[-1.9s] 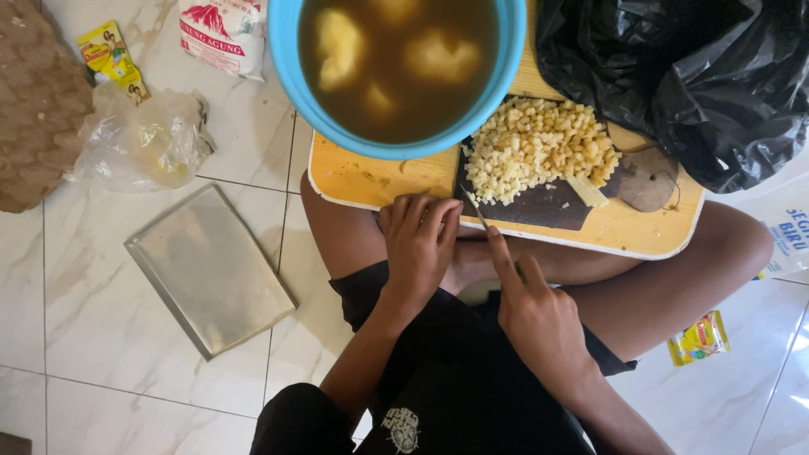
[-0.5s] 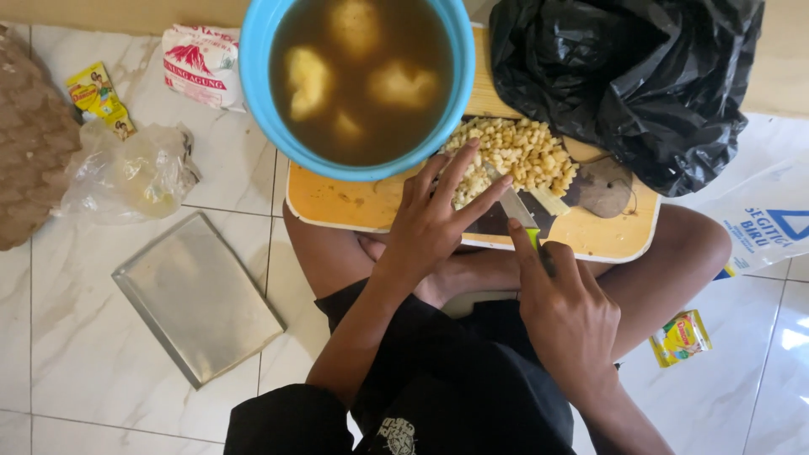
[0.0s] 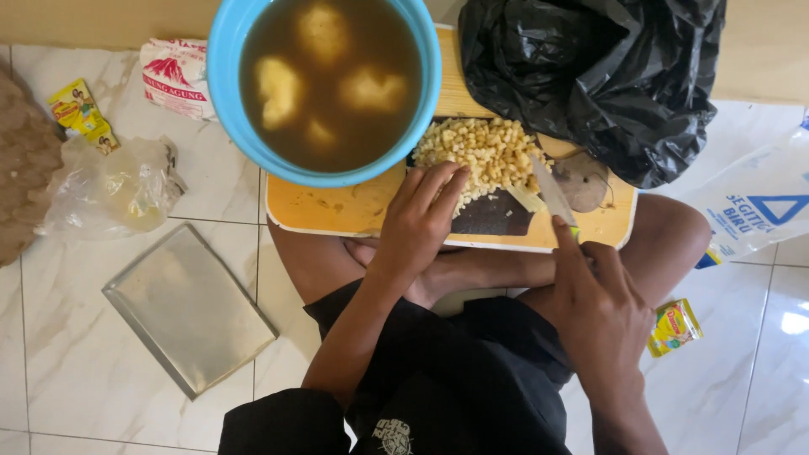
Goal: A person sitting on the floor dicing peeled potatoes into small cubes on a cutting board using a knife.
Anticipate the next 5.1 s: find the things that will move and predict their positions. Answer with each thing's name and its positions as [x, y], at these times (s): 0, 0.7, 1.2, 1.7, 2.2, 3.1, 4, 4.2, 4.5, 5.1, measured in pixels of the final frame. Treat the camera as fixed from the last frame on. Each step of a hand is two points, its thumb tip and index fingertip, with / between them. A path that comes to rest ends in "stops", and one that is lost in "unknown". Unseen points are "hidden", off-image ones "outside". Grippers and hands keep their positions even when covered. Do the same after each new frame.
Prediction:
small knife with green handle: [566, 220] [597, 245] [599, 247] [604, 251] [602, 254] [531, 251] [527, 251] [517, 247] [508, 240] [502, 231]
thin potato strip: [521, 198] [521, 198] hidden hidden hidden [467, 209] [483, 207] stops
left hand: [455, 188]/[466, 168] [459, 169]/[468, 151] [512, 205]/[522, 202] [550, 218]/[540, 201] [540, 215]/[539, 208] [459, 238]/[461, 224] [473, 234]/[484, 208] [473, 226]/[487, 209] [474, 224]/[486, 208] [465, 227]/[484, 209]
right hand: [569, 255]/[561, 218] [593, 287]/[605, 253] [595, 286]/[606, 252] [597, 292]/[610, 257] [595, 294]/[607, 261] [546, 292]/[548, 254] [550, 296]/[538, 251] [539, 284]/[520, 245] [540, 288]/[510, 242] [531, 281]/[505, 228]

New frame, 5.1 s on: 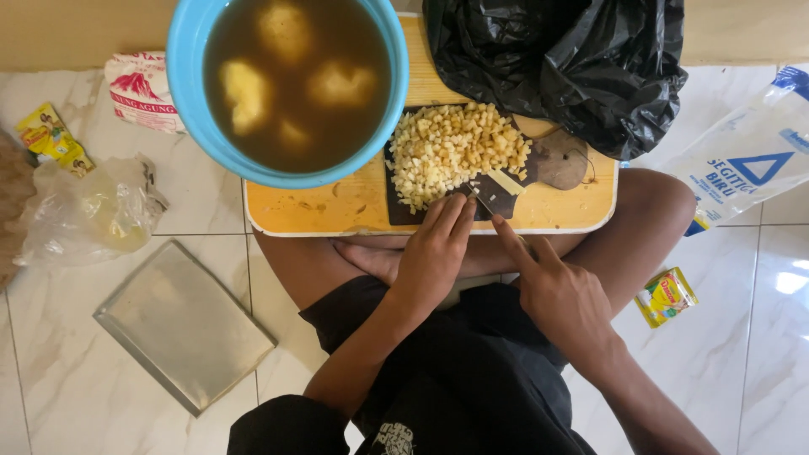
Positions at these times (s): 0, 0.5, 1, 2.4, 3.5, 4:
right hand: [530, 265]/[498, 215] [535, 269]/[499, 223] [537, 276]/[509, 223] [530, 275]/[501, 220] [536, 289]/[504, 231] [532, 287]/[504, 228]

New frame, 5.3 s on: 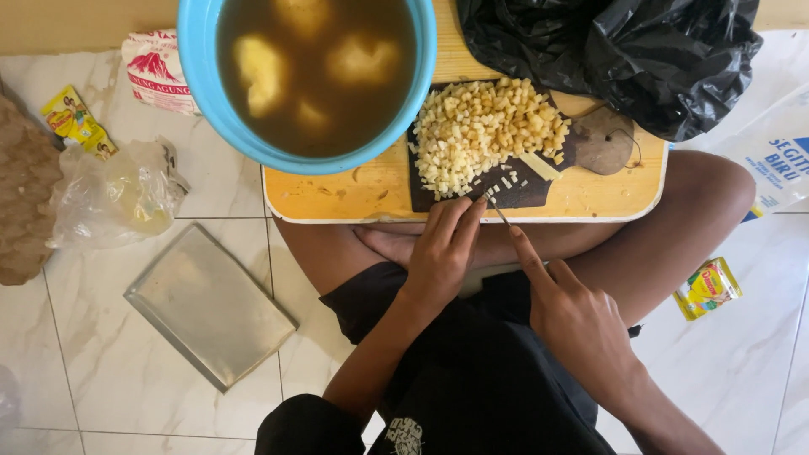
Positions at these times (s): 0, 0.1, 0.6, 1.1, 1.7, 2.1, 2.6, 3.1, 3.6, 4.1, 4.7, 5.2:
small knife with green handle: [508, 224] [506, 222] [506, 226] [507, 224] [501, 221] [548, 207] [527, 208] [558, 219] [576, 216] [610, 207] [649, 211] [650, 210]
left hand: [477, 222]/[481, 197] [477, 223]/[482, 198] [475, 223]/[480, 198] [476, 221]/[478, 200] [477, 214]/[476, 200] [495, 195]/[489, 194] [509, 197]/[486, 197] [516, 197]/[485, 184] [511, 189]/[542, 164] [501, 174]/[512, 157] [558, 209]/[576, 186] [551, 189]/[565, 178]
right hand: [548, 286]/[521, 225] [545, 282]/[518, 220] [540, 288]/[519, 228] [542, 284]/[522, 225] [538, 279]/[511, 219] [574, 259]/[548, 206] [550, 251]/[524, 208] [569, 256]/[552, 215] [594, 253]/[575, 203] [627, 251]/[620, 204] [651, 261]/[658, 216] [649, 261]/[658, 218]

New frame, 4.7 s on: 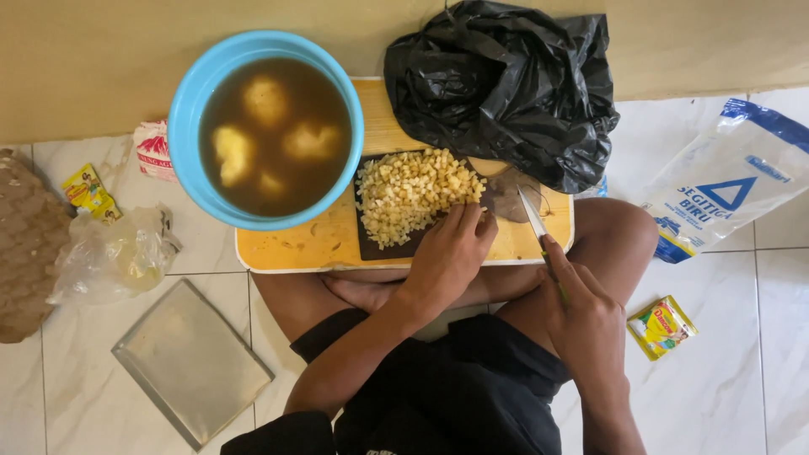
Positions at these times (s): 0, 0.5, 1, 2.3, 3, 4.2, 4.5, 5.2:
small knife with green handle: [541, 233] [542, 232] [512, 241] [449, 237] [451, 245] stops
left hand: [474, 235]/[485, 214] [464, 217]/[471, 208] [420, 233]/[420, 205] [406, 246]/[408, 217] [406, 249]/[410, 221] stops
right hand: [547, 275]/[548, 237] [547, 276]/[548, 238] [517, 279]/[521, 235] [484, 282]/[457, 240] [480, 294]/[460, 247] [480, 291]/[459, 245] [488, 297]/[463, 247] [479, 289]/[458, 244]

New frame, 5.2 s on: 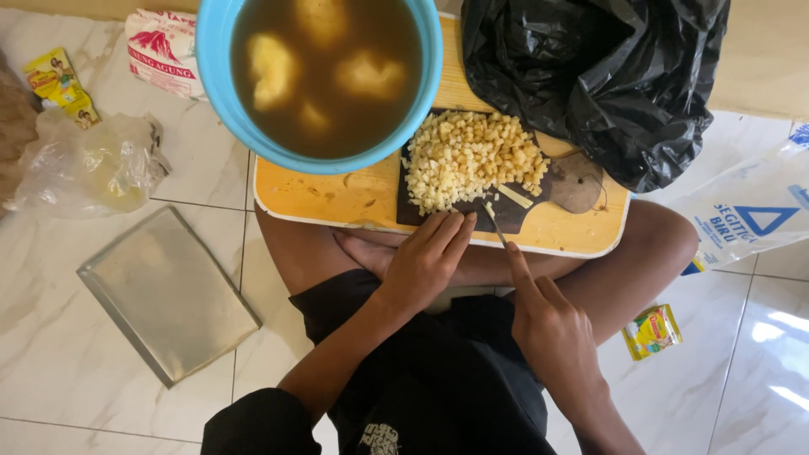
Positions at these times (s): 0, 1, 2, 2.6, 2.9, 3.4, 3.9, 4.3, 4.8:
small knife with green handle: [503, 240] [494, 252] [493, 243] [486, 249] [493, 243] [482, 251] [491, 236] [528, 238] [534, 242]
left hand: [458, 239]/[471, 214] [456, 235]/[467, 217] [451, 241]/[466, 218] [452, 237]/[463, 218] [456, 237]/[462, 217] [458, 230]/[459, 216] [468, 222]/[467, 213] [464, 211]/[463, 203] [443, 218]/[484, 188]
right hand: [525, 292]/[513, 242] [518, 305]/[505, 256] [518, 297]/[506, 244] [507, 302]/[495, 251] [515, 298]/[503, 246] [508, 308]/[493, 255] [527, 282]/[501, 237] [539, 272]/[524, 231] [535, 296]/[529, 238]

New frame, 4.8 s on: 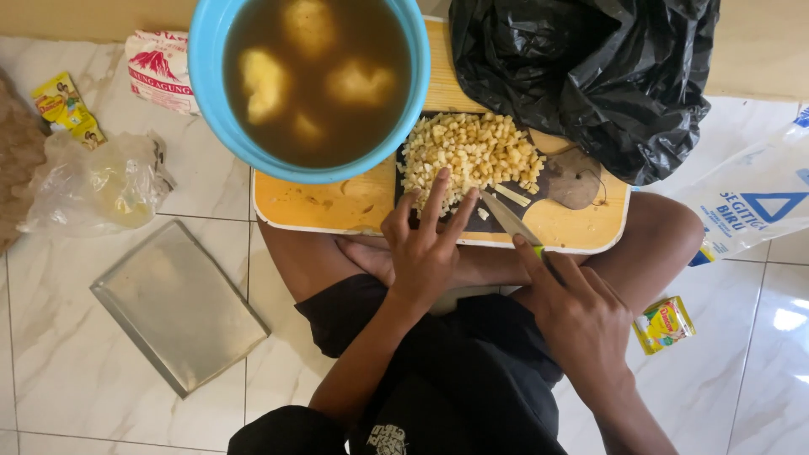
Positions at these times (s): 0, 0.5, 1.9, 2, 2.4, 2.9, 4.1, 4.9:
small knife with green handle: [528, 239] [542, 238] [585, 245] [585, 245] [580, 243] [526, 253] [493, 246] [492, 247]
thin potato strip: [511, 196] [511, 196] hidden hidden hidden [470, 219] hidden hidden
left hand: [437, 219]/[475, 188] [453, 227]/[494, 203] [506, 212]/[521, 202] [506, 209]/[521, 192] [499, 198]/[525, 180] [467, 233]/[467, 227] [453, 240]/[465, 216] [450, 241]/[463, 217]
right hand: [532, 293]/[522, 235] [544, 286]/[539, 233] [584, 285]/[596, 247] [583, 287]/[596, 247] [581, 284]/[590, 246] [545, 294]/[538, 248] [517, 301]/[508, 249] [514, 305]/[504, 251]

